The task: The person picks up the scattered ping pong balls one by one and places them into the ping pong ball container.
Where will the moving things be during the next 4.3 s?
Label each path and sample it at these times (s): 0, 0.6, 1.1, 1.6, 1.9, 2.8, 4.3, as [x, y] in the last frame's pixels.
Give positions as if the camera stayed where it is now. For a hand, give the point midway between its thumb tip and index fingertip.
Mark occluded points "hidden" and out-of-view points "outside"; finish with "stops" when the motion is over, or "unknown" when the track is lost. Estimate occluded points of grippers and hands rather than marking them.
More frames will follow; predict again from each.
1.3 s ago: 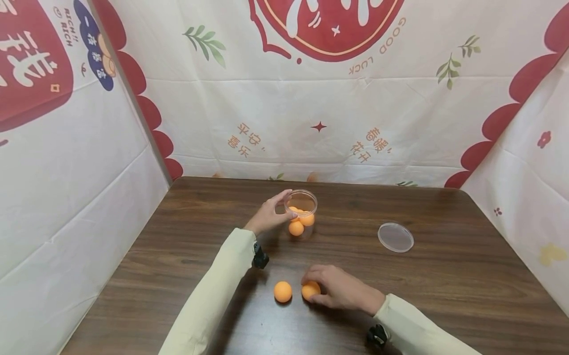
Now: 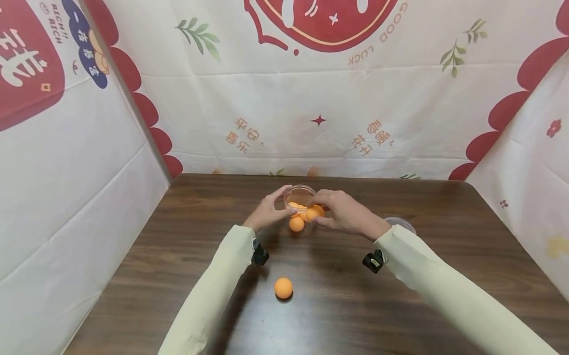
orange ping pong ball: [317, 211] [312, 193] [306, 191] [307, 195] [308, 196] [303, 200] [303, 200]
right hand: [318, 216] [317, 193] [310, 191] [311, 197] [312, 197] [314, 197] [315, 237]

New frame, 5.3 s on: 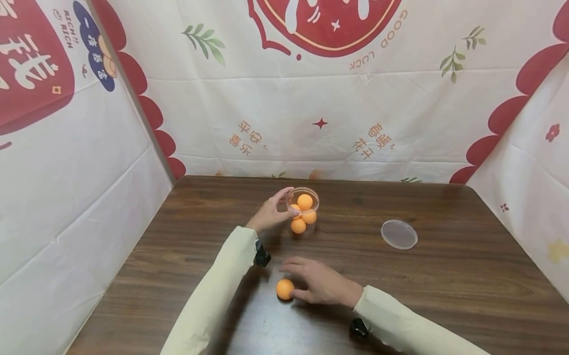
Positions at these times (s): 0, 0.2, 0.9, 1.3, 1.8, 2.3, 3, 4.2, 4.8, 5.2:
orange ping pong ball: [285, 289] [285, 289] [287, 291] [294, 275] [306, 255] [314, 239] [318, 213] [312, 196] stops
right hand: [293, 281] [290, 285] [290, 294] [296, 276] [309, 258] [318, 240] [320, 213] [315, 196] stops

